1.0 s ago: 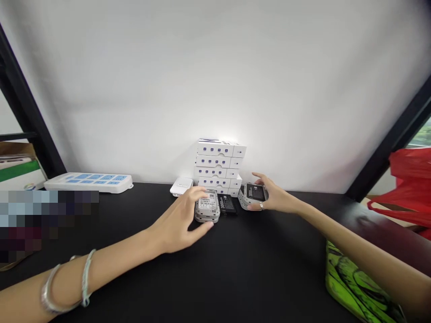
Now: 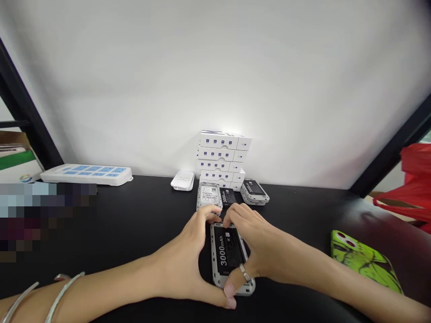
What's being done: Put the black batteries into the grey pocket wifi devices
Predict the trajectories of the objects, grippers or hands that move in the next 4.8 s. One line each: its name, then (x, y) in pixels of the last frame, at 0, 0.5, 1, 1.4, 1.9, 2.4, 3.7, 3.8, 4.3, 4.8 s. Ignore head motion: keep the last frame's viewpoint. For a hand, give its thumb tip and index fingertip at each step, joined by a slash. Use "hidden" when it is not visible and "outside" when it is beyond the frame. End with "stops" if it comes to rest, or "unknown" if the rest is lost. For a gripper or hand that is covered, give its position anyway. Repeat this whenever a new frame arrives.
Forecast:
grey pocket wifi device: (231, 257) (231, 256) (232, 259) (233, 263) (233, 261) (228, 235) (210, 192) stops
grey pocket wifi device: (255, 189) (255, 189) (255, 189) (254, 189) (254, 190) (254, 190) (234, 256) stops
black 3000mAh battery: (229, 249) (231, 249) (232, 251) (238, 237) (235, 197) (229, 194) stops
black 3000mAh battery: (254, 187) (254, 187) (254, 187) (253, 187) (253, 187) (252, 187) (231, 246) (230, 248) (229, 246) (242, 197)
left hand: (231, 308)/(220, 209) (235, 313)/(219, 209) (236, 314)/(220, 210) (237, 314)/(218, 207) (232, 312)/(221, 213) (230, 270)/(216, 198) outside/(228, 225) (242, 314)/(227, 223) (239, 310)/(227, 222) (240, 309)/(221, 212)
right hand: (226, 292)/(227, 236) (226, 293)/(230, 238) (230, 296)/(227, 233) (238, 239)/(228, 209) (232, 209)/(230, 190) (239, 198)/(241, 181) (232, 286)/(231, 240) (230, 280)/(232, 238) (240, 266)/(226, 225) (243, 192)/(243, 194)

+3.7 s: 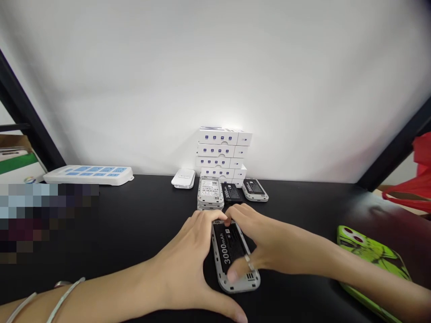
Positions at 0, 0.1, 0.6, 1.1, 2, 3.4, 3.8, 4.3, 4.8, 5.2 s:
grey pocket wifi device: (235, 255) (235, 256) (234, 255) (233, 253) (237, 264) (211, 187) (211, 187) (211, 187) (211, 187) hidden
grey pocket wifi device: (255, 190) (255, 190) (255, 190) hidden hidden (241, 266) (239, 267) (242, 268) (244, 269) (214, 187)
black 3000mAh battery: (231, 245) (231, 247) (229, 245) (243, 194) (230, 190) (229, 189) (229, 189) (229, 189) hidden hidden
black 3000mAh battery: (255, 187) (255, 187) (255, 187) hidden hidden (239, 259) (240, 258) (246, 195) (232, 189) (233, 189)
left hand: outside/(229, 223) (244, 315)/(227, 221) (241, 310)/(228, 220) (242, 309)/(221, 210) (242, 315)/(232, 211) outside/(230, 220) outside/(231, 218) (243, 320)/(227, 217) (246, 321)/(237, 221) (219, 206)/(207, 165)
right hand: (233, 286)/(232, 238) (231, 280)/(233, 236) (241, 264)/(227, 223) (244, 189)/(244, 191) (233, 197)/(228, 185) (257, 312)/(233, 240) (252, 295)/(239, 241) (245, 191)/(245, 189) (237, 195)/(230, 188) (249, 189)/(247, 182)

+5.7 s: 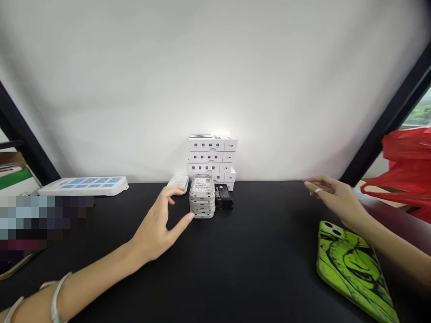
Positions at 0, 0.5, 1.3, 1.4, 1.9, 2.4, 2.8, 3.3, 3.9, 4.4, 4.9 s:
grey pocket wifi device: (202, 187) (202, 187) (202, 187) (202, 187) (202, 187) (202, 187) (203, 186) (203, 193) (221, 224) (233, 302) (233, 309)
black 3000mAh battery: (223, 191) (223, 191) (223, 191) (223, 191) (223, 191) (223, 191) (223, 191) (225, 201) (261, 196) (228, 282) (231, 297)
left hand: (187, 212)/(183, 193) (190, 220)/(190, 211) (191, 230)/(190, 221) (192, 232)/(191, 222) (193, 233)/(190, 226) (191, 226)/(188, 216) (200, 195)/(196, 169) (207, 204)/(206, 171) (229, 261)/(224, 185) outside/(219, 227) outside/(225, 235)
right hand: (303, 183)/(305, 184) (316, 184)/(318, 186) (330, 196)/(330, 198) (328, 197)/(324, 194) (343, 267)/(316, 239) (351, 276)/(319, 245) (258, 199)/(255, 196) (222, 206)/(228, 198) (261, 209)/(261, 185) (226, 307)/(226, 262) outside/(223, 274)

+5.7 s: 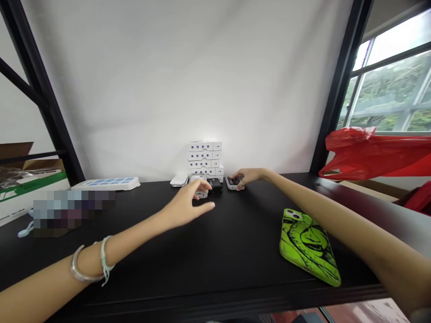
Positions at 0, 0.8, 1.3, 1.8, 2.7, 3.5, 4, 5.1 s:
grey pocket wifi device: hidden hidden hidden hidden (200, 185) (214, 215) (214, 211) (237, 180)
grey pocket wifi device: (197, 180) (207, 203) (212, 215) (215, 216) (243, 197) stops
black 3000mAh battery: hidden hidden hidden (214, 184) (214, 184) (219, 184) (213, 208) (237, 178)
black 3000mAh battery: (214, 183) (217, 183) (218, 187) (214, 211) (242, 194) stops
left hand: (213, 202)/(212, 189) (207, 217)/(212, 180) (219, 232)/(210, 185) (222, 232)/(207, 181) (203, 191)/(203, 167) (221, 237)/(215, 189) (221, 230)/(208, 182) (207, 188)/(202, 179)
right hand: (238, 190)/(229, 179) (223, 194)/(214, 182) (222, 198)/(219, 182) (215, 224)/(204, 206) (250, 211)/(234, 191) (223, 195)/(217, 179) (212, 218)/(204, 201) (238, 187)/(233, 176)

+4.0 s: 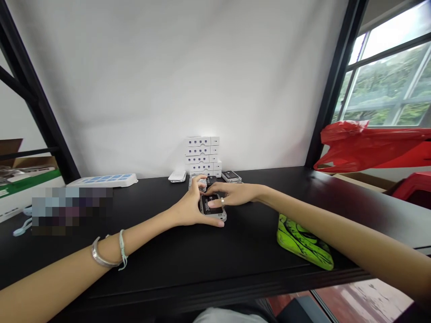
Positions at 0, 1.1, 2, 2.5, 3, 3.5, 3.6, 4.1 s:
grey pocket wifi device: hidden (199, 183) (203, 193) (207, 205) (210, 205) (209, 205) (209, 205) (216, 202)
grey pocket wifi device: (213, 205) (235, 175) hidden hidden hidden (227, 173) stops
black 3000mAh battery: hidden (213, 180) (213, 180) (214, 184) (208, 195) (208, 202) (208, 202) (216, 200)
black 3000mAh battery: (212, 202) (235, 173) hidden hidden hidden (227, 172) stops
left hand: (220, 224)/(207, 177) (206, 183)/(201, 175) (206, 207)/(203, 173) (212, 222)/(204, 178) (216, 221)/(202, 175) (217, 219)/(203, 175) (217, 220)/(203, 176) (210, 195)/(202, 178)
right hand: (212, 212)/(202, 196) (236, 182)/(231, 172) (215, 190)/(211, 182) (218, 193)/(216, 178) (210, 206)/(204, 185) (221, 234)/(203, 193) (221, 233)/(203, 193) (224, 217)/(207, 189)

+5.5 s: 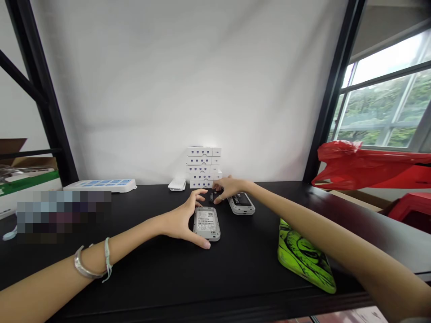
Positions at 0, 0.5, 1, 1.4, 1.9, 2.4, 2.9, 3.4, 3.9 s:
grey pocket wifi device: (241, 202) (241, 202) (241, 202) (241, 202) (241, 202) (239, 200) (233, 203) (211, 221) (212, 223)
grey pocket wifi device: (207, 223) (210, 223) (212, 221) (243, 193) (230, 182) stops
black 3000mAh battery: (240, 199) (240, 199) (240, 199) (240, 199) (240, 199) (238, 198) (231, 200) (211, 215) (211, 217)
black 3000mAh battery: (212, 196) (208, 216) (210, 218) (242, 190) (231, 180) stops
left hand: (207, 247)/(208, 192) (208, 245)/(201, 184) (210, 242)/(202, 184) (211, 230)/(203, 189) (212, 230)/(205, 191) (212, 224)/(205, 192) (213, 233)/(204, 192) (212, 241)/(206, 200) (211, 242)/(209, 204)
right hand: (216, 205)/(214, 192) (209, 230)/(204, 205) (222, 243)/(203, 206) (249, 204)/(235, 184) (231, 190)/(226, 178) (235, 207)/(238, 188) (230, 201)/(227, 188) (207, 220)/(208, 203) (204, 224)/(211, 209)

